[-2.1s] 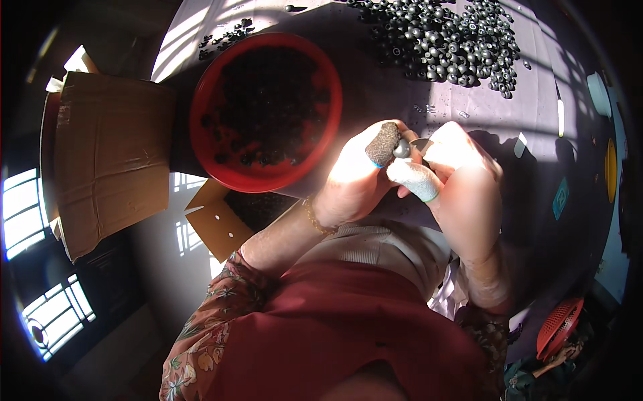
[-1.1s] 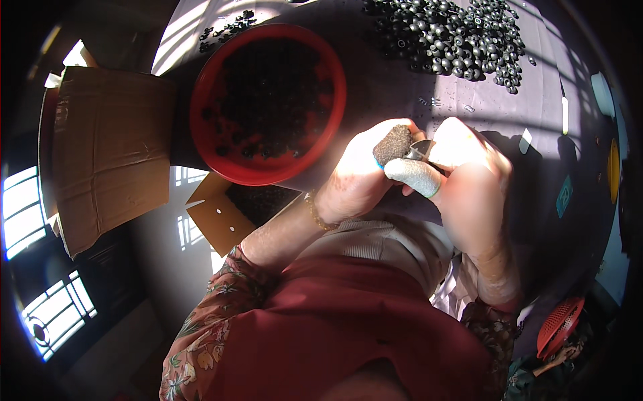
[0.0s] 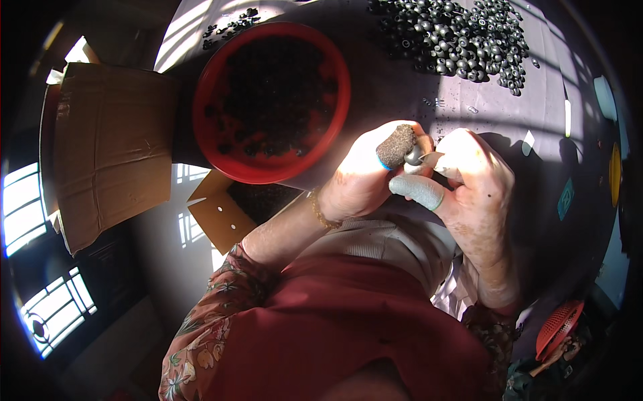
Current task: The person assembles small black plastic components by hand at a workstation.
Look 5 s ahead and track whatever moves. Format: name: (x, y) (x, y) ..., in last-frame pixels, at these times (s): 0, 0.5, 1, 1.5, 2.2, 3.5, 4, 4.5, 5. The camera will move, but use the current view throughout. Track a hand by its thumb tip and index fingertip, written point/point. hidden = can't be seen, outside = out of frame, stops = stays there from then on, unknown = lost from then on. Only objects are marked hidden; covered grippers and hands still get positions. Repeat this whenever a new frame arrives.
small trimming knife: (432, 159) (425, 153) (424, 166) (432, 152) (421, 145) (421, 124) (458, 103) (458, 109) (458, 115)
left hand: (402, 134)/(426, 143) (409, 137)/(425, 147) (411, 140)/(427, 161) (398, 133)/(418, 127) (408, 146)/(418, 143) (389, 139)/(407, 149) (339, 127)/(345, 120) (268, 118)/(267, 98) (402, 168)/(406, 157)
right hand: (398, 179)/(435, 168) (399, 175)/(430, 169) (393, 185)/(432, 166) (400, 166)/(437, 163) (393, 160)/(434, 158) (405, 153)/(410, 147) (454, 120)/(457, 118) (470, 72)/(465, 60) (475, 81)/(474, 68)

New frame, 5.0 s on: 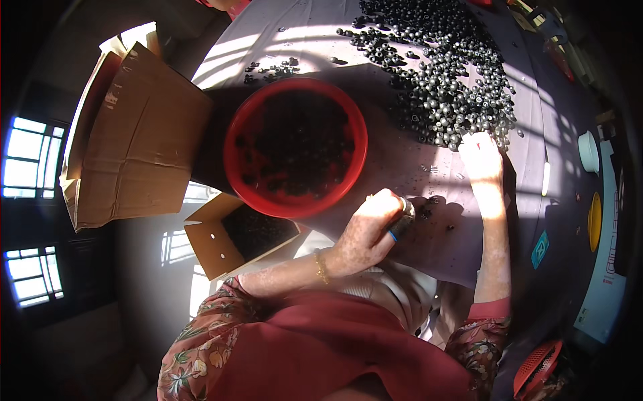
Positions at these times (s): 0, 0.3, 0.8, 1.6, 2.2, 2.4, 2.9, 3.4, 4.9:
small trimming knife: (448, 180) (448, 182) (452, 207) (431, 209) (427, 215) (428, 225) (436, 218) hidden (425, 230)
black plastic bead: hidden hidden (419, 194) (422, 211) (421, 218) (420, 222) (417, 204) hidden hidden
left hand: (398, 220)/(403, 211) (420, 203)/(425, 203) (409, 180)/(423, 196) (421, 196)/(429, 206) (418, 203)/(426, 212) (421, 205)/(428, 219) (413, 189)/(424, 214) (285, 140)/(286, 125) (414, 188)/(430, 192)
right hand: (465, 151)/(466, 140) (445, 196)/(443, 187) (433, 204)/(435, 202) (403, 221)/(423, 221) (403, 224)/(430, 216) (405, 234)/(433, 222) (416, 225)/(439, 208) (476, 173)/(476, 166) (421, 207)/(437, 195)

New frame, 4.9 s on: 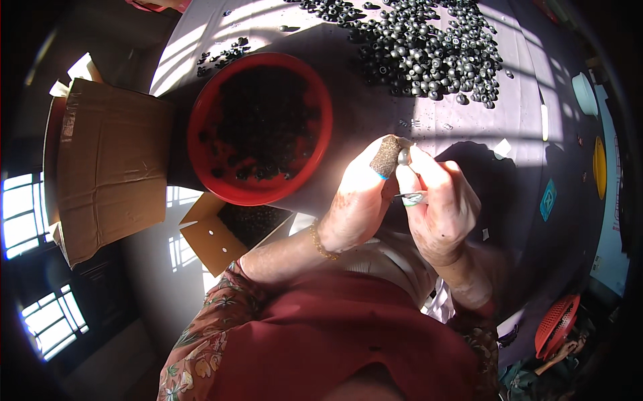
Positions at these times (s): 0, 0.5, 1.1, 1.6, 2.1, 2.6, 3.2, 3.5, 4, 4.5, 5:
small trimming knife: (410, 195) (410, 163) (406, 166) (408, 165) (406, 171) (425, 193) (413, 166) (459, 110) hidden hidden hidden
black plastic bead: (404, 156) (401, 167) (398, 171) (400, 169) (398, 175) (397, 185) (388, 181) hidden hidden hidden hidden
black plastic bead: (461, 98) (461, 98) (461, 98) (461, 98) (461, 98) (461, 98) (461, 98) (461, 98) (448, 109) (431, 123) (407, 143)
left hand: (387, 150)/(408, 151) (392, 155)/(406, 149) (393, 160)/(404, 153) (394, 161)/(403, 152) (389, 164)/(403, 155) (391, 164)/(407, 183) (380, 160)/(392, 176) (261, 129)/(266, 119) (279, 145)/(285, 124) (387, 164)/(395, 159) (396, 142)/(412, 152)
right hand: (402, 169)/(417, 153) (381, 181)/(413, 171) (380, 180)/(409, 169) (383, 179)/(411, 170) (382, 187)/(415, 180) (389, 215)/(423, 188) (394, 177)/(406, 166) (456, 127)/(454, 123) (461, 106)/(460, 91) (457, 116)/(456, 104) (414, 156)/(415, 145)

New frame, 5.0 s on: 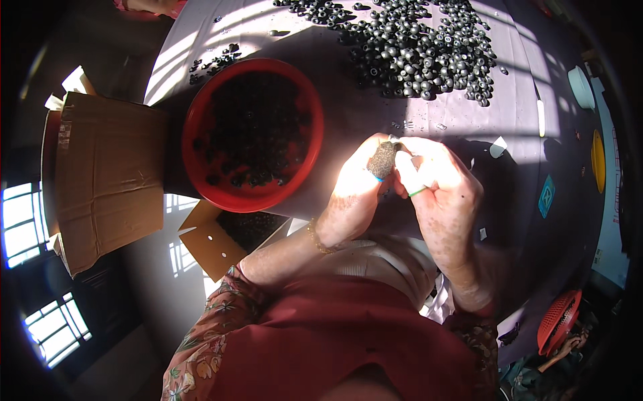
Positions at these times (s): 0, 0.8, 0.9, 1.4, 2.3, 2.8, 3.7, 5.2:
black plastic bead: (397, 146) (395, 172) (394, 174) (389, 176) (378, 177) hidden hidden hidden
black plastic bead: hidden hidden hidden hidden hidden hidden (404, 157) (392, 173)
left hand: (386, 146)/(403, 155) (384, 158)/(403, 157) (385, 160)/(403, 157) (372, 162)/(400, 155) (369, 157)/(392, 174) (233, 137)/(234, 127) (388, 151)/(405, 165) (378, 157)/(407, 177)
right hand: (406, 159)/(406, 148) (382, 184)/(406, 178) (382, 182)/(405, 177) (380, 184)/(405, 182) (394, 170)/(406, 171) (434, 93)/(432, 87) (399, 177)/(417, 161) (422, 174)/(420, 181)

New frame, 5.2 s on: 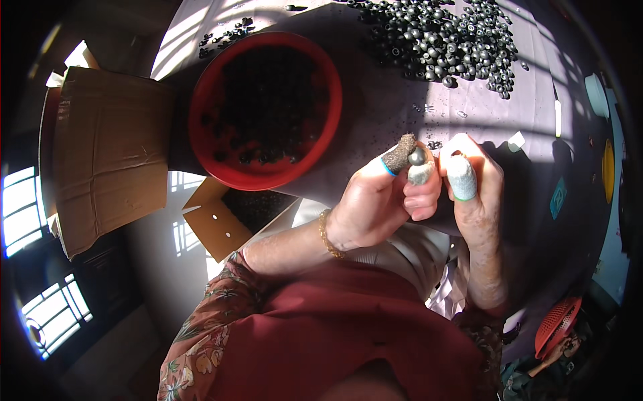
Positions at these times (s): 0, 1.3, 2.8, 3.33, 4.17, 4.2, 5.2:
small trimming knife: hidden (461, 132) (425, 151) (445, 107) (462, 65) (461, 61) (437, 66)
black plastic bead: hidden (424, 120) (418, 154) (417, 157) hidden hidden hidden
left hand: (402, 138)/(431, 162) (383, 126)/(400, 123) (410, 140)/(415, 149) (409, 135)/(418, 165) (250, 109)/(247, 90) (252, 110)/(248, 91) (394, 152)/(399, 147)
right hand: (449, 160)/(443, 168) (438, 127)/(435, 114) (401, 162)/(433, 156) (450, 155)/(449, 163) (457, 86)/(460, 78) (459, 81)/(460, 75) (453, 80)/(454, 78)

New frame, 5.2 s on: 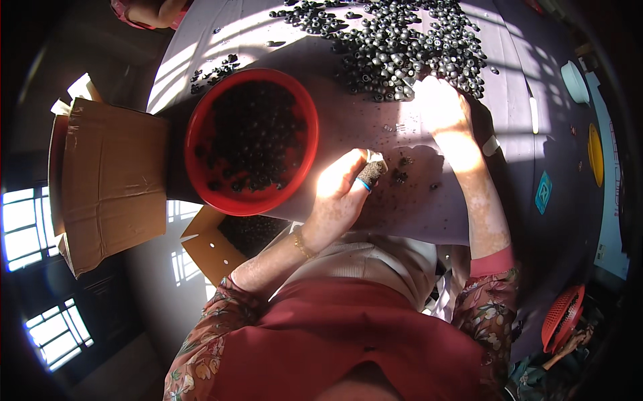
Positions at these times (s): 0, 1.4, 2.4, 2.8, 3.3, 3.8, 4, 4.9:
small trimming knife: (408, 85) (431, 186) (401, 166) (399, 168) (438, 172) (396, 172) (405, 123) (440, 159)
black plastic bead: hidden hidden (391, 172) (390, 176) (393, 186) (370, 182) (362, 180) hidden
left hand: (369, 171)/(374, 167) (381, 161)/(395, 176) (386, 160)/(390, 169) (386, 166)/(394, 170) (385, 168)/(399, 189) (369, 164)/(380, 182) (344, 171)/(351, 177) (383, 151)/(397, 146)
right hand: (424, 96)/(425, 94) (397, 171)/(395, 159) (378, 182)/(404, 176) (379, 184)/(404, 180) (409, 184)/(429, 182) (380, 180)/(394, 179) (396, 140)/(405, 139) (412, 144)/(412, 128)

